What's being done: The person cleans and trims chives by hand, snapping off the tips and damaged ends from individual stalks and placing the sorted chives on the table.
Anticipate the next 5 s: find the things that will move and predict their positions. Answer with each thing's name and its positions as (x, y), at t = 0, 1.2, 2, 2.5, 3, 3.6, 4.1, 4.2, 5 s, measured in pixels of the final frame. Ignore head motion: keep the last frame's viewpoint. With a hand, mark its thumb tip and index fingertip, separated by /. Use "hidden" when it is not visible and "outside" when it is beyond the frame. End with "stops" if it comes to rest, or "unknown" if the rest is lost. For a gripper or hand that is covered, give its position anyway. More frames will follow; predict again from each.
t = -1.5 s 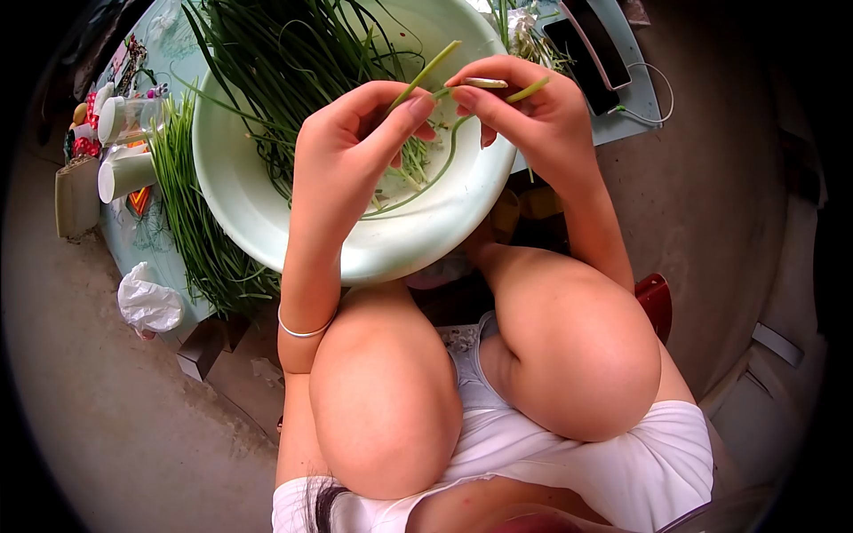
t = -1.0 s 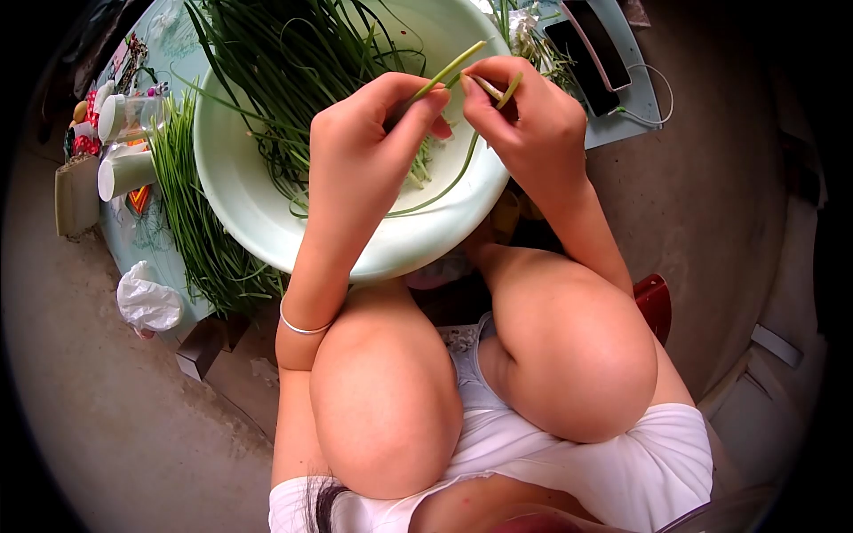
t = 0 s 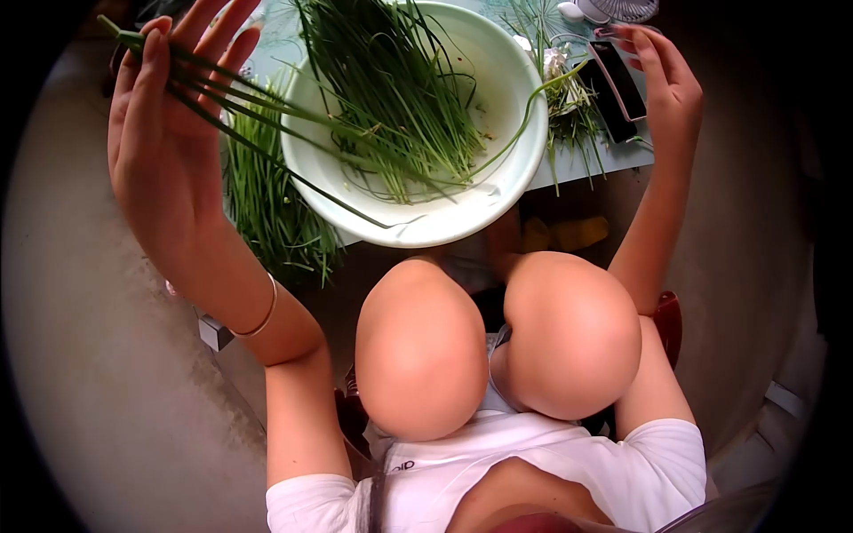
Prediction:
small bunch of chives: (260, 113) (297, 108) (336, 76) (308, 41) (298, 59) (319, 100) (317, 110) (268, 85) (190, 197)
left hand: (145, 51)/(179, 11) (191, 51)/(208, 34) (183, 10)/outside outside outside (141, 51)/(163, 24) (136, 64)/(160, 36) (136, 64)/(161, 30) (153, 132)/(160, 124)
right hand: (628, 43)/(616, 30) (513, 102)/(504, 105) (478, 121)/(446, 109) (670, 57)/(666, 47) (449, 173)/(409, 163) (525, 203)/(499, 208) (536, 206)/(506, 211) (536, 206)/(509, 212) (611, 96)/(631, 69)

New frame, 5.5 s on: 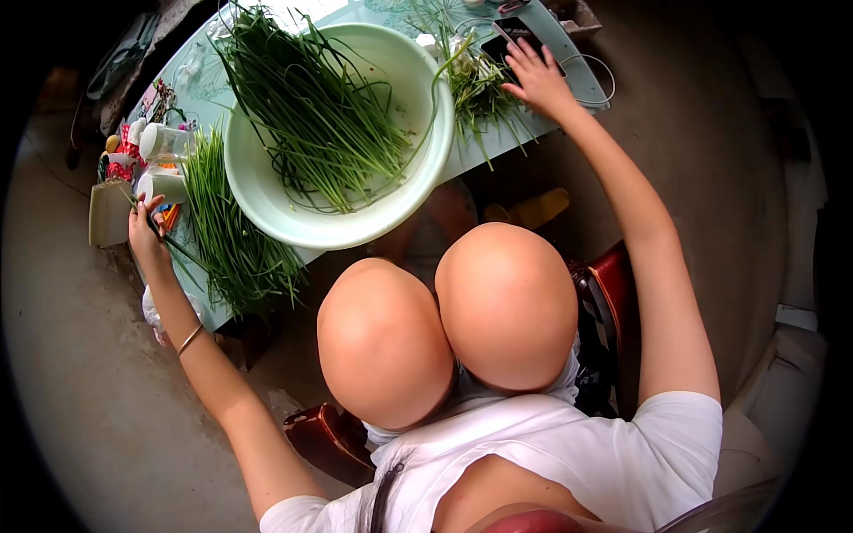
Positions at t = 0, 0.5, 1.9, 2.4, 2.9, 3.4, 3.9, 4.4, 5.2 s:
small bunch of chives: (171, 243) (176, 249) (176, 252) (172, 258) (169, 256) (173, 249) (172, 253) (176, 256) (171, 277)
pink-edged smartphone: (521, 37) (530, 50) (528, 45) (530, 44) (538, 37) (541, 29) (533, 32) stops
black smartphone: (498, 53) (498, 53) (512, 62) (522, 58) (531, 56) (534, 51) (524, 49) hidden hidden
left hand: (139, 201)/(145, 192) (143, 207)/(149, 197) (147, 215)/(153, 204) (143, 222)/(147, 212) (142, 219)/(146, 210) (147, 211)/(153, 202) (147, 216)/(153, 205) (151, 220)/(156, 210) (141, 229)/(152, 214)
right hand: (506, 86)/(506, 56) (516, 119)/(520, 86) (527, 90)/(545, 58) (537, 81)/(557, 49) (544, 77)/(562, 49) (549, 45)/(567, 23) (533, 53)/(551, 20) (529, 61)/(544, 23) (498, 5)/outside

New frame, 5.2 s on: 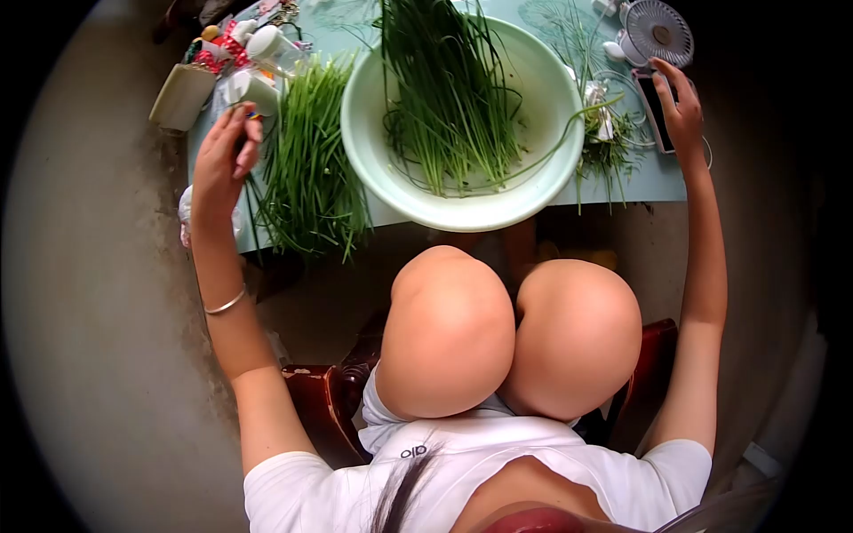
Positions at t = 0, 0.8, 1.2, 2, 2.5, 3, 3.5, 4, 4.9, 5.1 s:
small bunch of chives: (249, 180) (366, 172) (377, 158) (261, 241) hidden hidden hidden hidden hidden hidden
long single chive stalk: (564, 137) (564, 137) (564, 137) (564, 137) (564, 137) (554, 109) (614, 129) (738, 200) (540, 119) (516, 119)
left hand: (239, 117)/(257, 107) (295, 247)/(319, 249) (208, 292)/(221, 288) (249, 187)/(272, 189) (305, 132)/(309, 125) (365, 232)/(375, 210) (418, 406)/(339, 415) (543, 344)/(541, 353) (411, 224)/(402, 218) (447, 165)/(444, 138)
right hand: (655, 81)/(654, 62) (465, 87)/(440, 95) (478, 76)/(449, 83) (483, 104)/(450, 92) (614, 107)/(613, 91) (602, 85)/(608, 76) unknown

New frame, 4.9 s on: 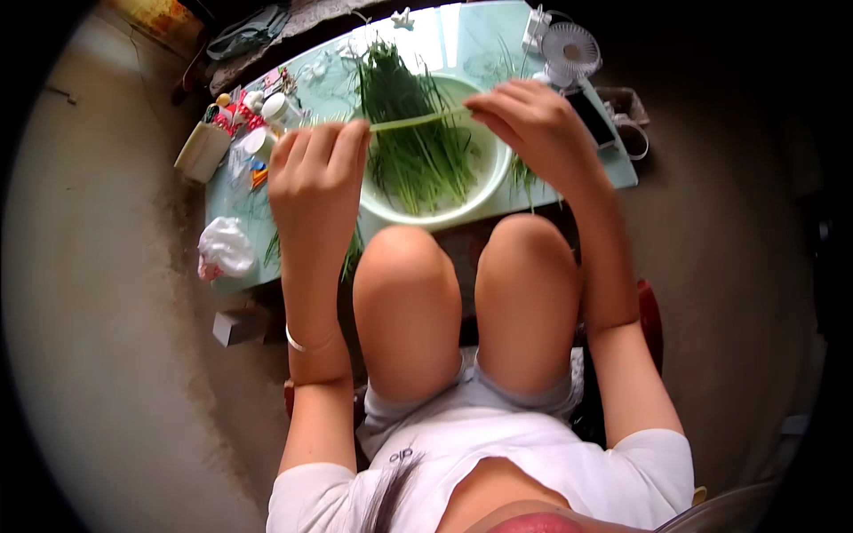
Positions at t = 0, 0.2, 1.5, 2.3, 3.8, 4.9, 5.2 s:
long single chive stalk: (446, 113) (425, 106) (457, 103) (515, 84) (562, 76) (510, 106) (511, 111)
left hand: (371, 138)/(366, 129) (392, 133)/(387, 118) (443, 133)/(439, 124) (441, 133)/(443, 129) (545, 101)/(550, 112) (487, 124)/(488, 116) (496, 128)/(495, 119)
right hand: (474, 123)/(476, 113) (454, 111)/(458, 104) (459, 106)/(454, 102) (573, 81)/(556, 72) (611, 87)/(596, 79) (535, 103)/(541, 96) (527, 107)/(531, 103)

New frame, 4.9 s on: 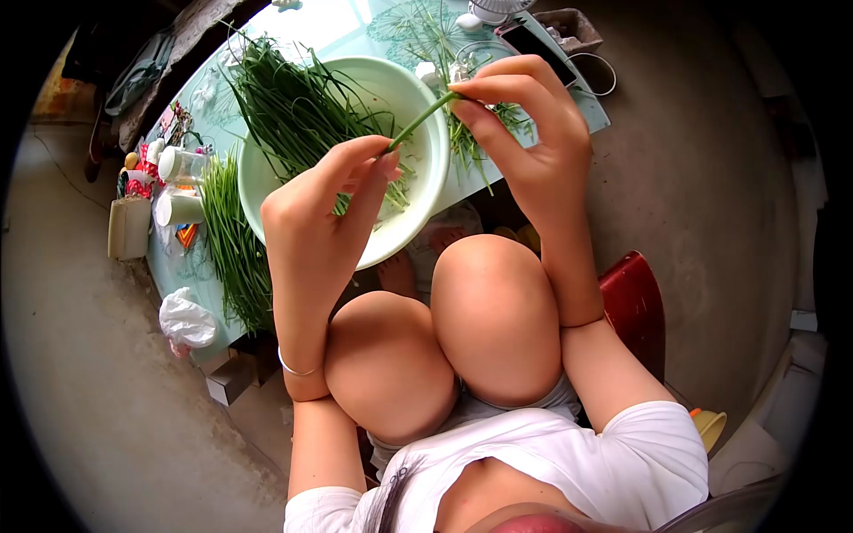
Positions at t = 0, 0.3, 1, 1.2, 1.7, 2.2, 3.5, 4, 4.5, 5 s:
long single chive stalk: (416, 124) (421, 128) (225, 226) (155, 260) (200, 230) hidden hidden hidden hidden hidden
short torn chive piece: hidden hidden (377, 163) (407, 138) (407, 114) (522, 83) (402, 130) stops
left hand: (387, 163)/(384, 147) (403, 164)/(398, 148) (173, 171)/(182, 153) (99, 220)/(105, 201) (179, 180)/(177, 174) (317, 214)/(346, 226) (394, 142)/(390, 129) (393, 139)/(389, 125) (395, 138)/(392, 122) unknown
right hand: (461, 104)/(468, 90) (448, 114)/(454, 102) (418, 154)/(415, 140) (414, 152)/(413, 137) (426, 123)/(413, 111) (528, 85)/(525, 77) (416, 133)/(410, 114) (420, 132)/(410, 114) (415, 134)/(412, 107) (416, 129)/(407, 102)

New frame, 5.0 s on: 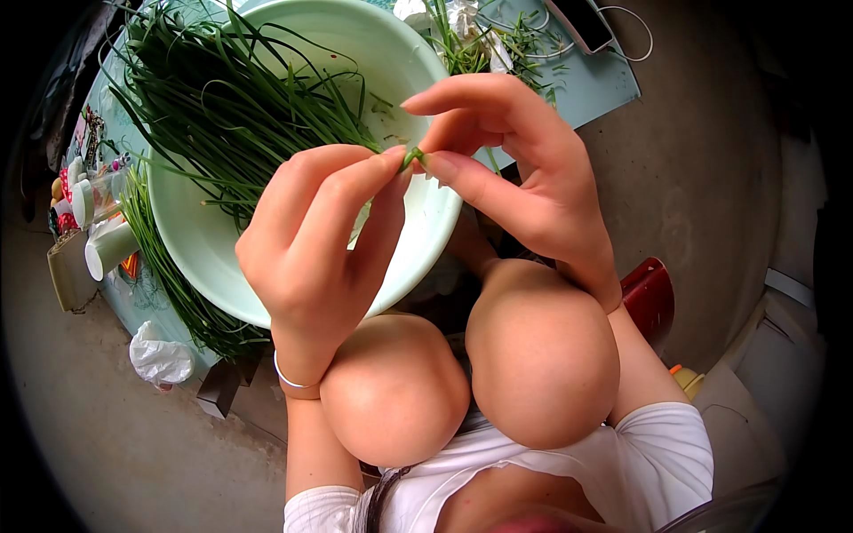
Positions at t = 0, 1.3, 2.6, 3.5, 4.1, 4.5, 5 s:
short torn chive piece: (413, 156) (495, 106) hidden hidden hidden hidden hidden
thick curved chive stem: hidden hidden (457, 37) (397, 235) (424, 222) (445, 221) (614, 118)
right hand: (438, 165)/(419, 106) (530, 94)/(515, 57) (530, 85)/(529, 74) (459, 290)/(460, 273) (451, 268)/(437, 258) (462, 291)/(447, 272) (565, 206)/(533, 159)

